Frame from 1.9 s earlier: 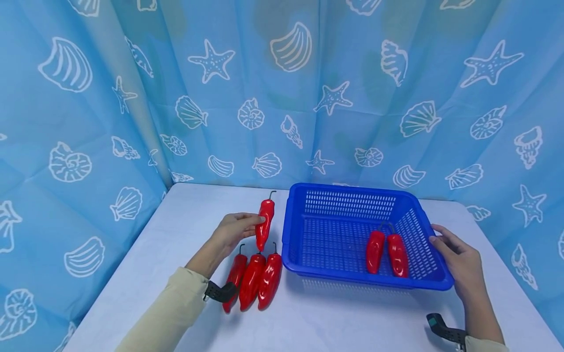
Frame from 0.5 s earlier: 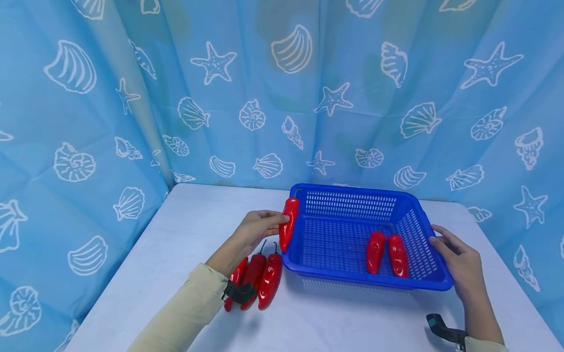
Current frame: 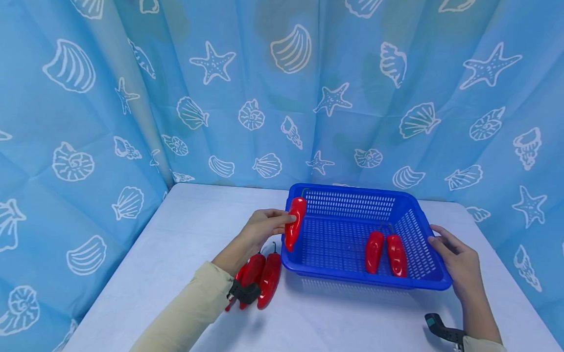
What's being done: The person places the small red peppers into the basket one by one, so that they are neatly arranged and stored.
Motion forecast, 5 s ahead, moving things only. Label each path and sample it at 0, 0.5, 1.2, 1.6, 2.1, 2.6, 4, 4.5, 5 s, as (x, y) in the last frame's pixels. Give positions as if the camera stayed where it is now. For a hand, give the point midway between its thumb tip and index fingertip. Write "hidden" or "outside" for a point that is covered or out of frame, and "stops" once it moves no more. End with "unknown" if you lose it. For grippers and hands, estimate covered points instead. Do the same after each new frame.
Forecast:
small red pepper: (294, 222) (306, 221) (325, 224) (329, 227) (341, 234) (346, 242) (364, 252) (359, 251) (359, 251)
left hand: (294, 214) (305, 214) (325, 218) (329, 220) (338, 226) (342, 233) (356, 243) (354, 240) (348, 235)

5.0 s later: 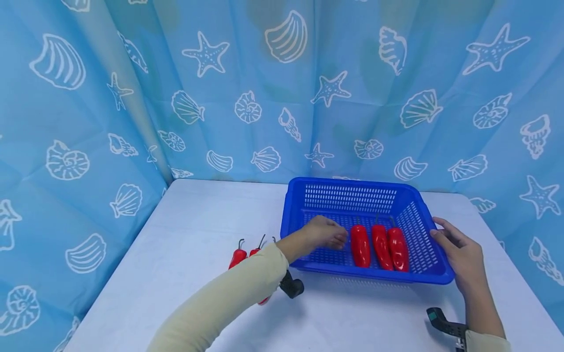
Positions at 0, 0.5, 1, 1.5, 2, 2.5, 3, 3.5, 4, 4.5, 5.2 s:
small red pepper: (237, 259) (237, 259) (237, 259) (237, 259) (237, 259) (237, 259) (237, 259) (237, 259) (237, 259) (208, 279) (207, 278)
left hand: (348, 230) (338, 223) (324, 222) (309, 218) (291, 219) (275, 225) (256, 233) (245, 238) (235, 250) (237, 259) (238, 260)

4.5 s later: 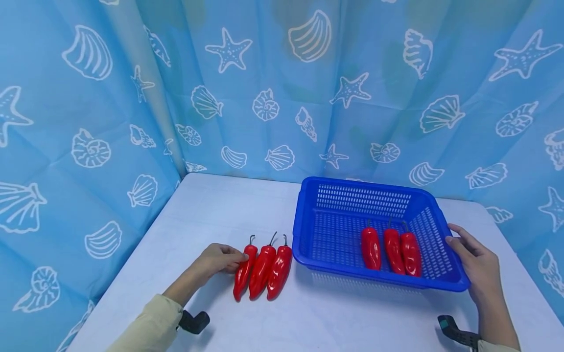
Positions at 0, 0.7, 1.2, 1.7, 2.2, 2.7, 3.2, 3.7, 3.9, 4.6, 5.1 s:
small red pepper: (244, 271) (244, 270) (244, 264) (254, 250) (262, 243) (274, 236) (285, 230) (298, 227) (303, 226) (318, 224) (330, 224)
left hand: (249, 255) (250, 256) (249, 248) (256, 234) (260, 225) (272, 219) (283, 215) (295, 212) (300, 211) (315, 209) (327, 210)

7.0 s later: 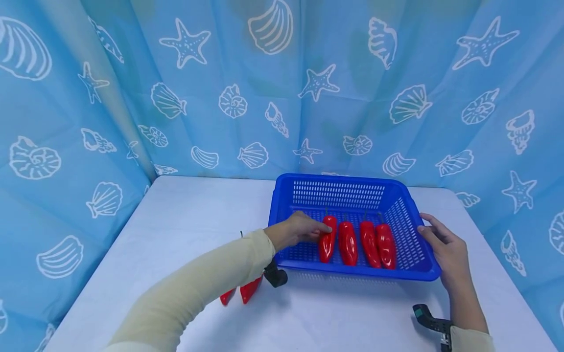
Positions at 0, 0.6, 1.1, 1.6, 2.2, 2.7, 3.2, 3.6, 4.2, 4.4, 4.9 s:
left hand: (326, 224) (329, 228) (327, 227) (324, 221) (314, 217) (295, 213) (273, 214) (262, 222) (247, 231) (242, 233) (234, 248)

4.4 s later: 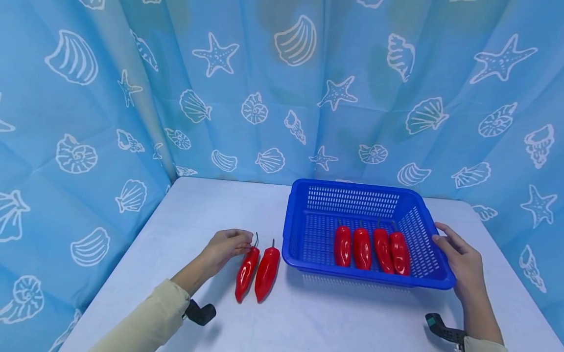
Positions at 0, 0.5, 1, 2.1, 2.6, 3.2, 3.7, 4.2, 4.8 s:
small red pepper: (247, 273) (247, 273) (237, 275) (244, 259) (250, 251) (257, 242) (267, 237) (277, 232) (293, 228)
left hand: (258, 234) (250, 248) (252, 256) (251, 243) (257, 235) (262, 224) (270, 220) (279, 215) (294, 212)

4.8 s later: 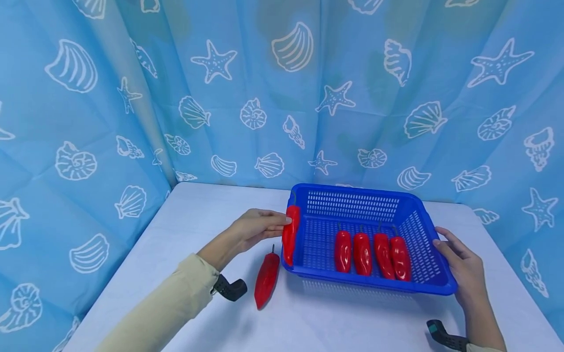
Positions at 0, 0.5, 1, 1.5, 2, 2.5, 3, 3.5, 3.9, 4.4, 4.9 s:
small red pepper: (290, 234) (299, 231) (308, 231) (320, 234) (328, 239) (330, 241) (329, 248) stops
left hand: (293, 217) (301, 215) (309, 215) (320, 218) (328, 223) (330, 228) (328, 236) (329, 235) (329, 225) (318, 222) (305, 219)

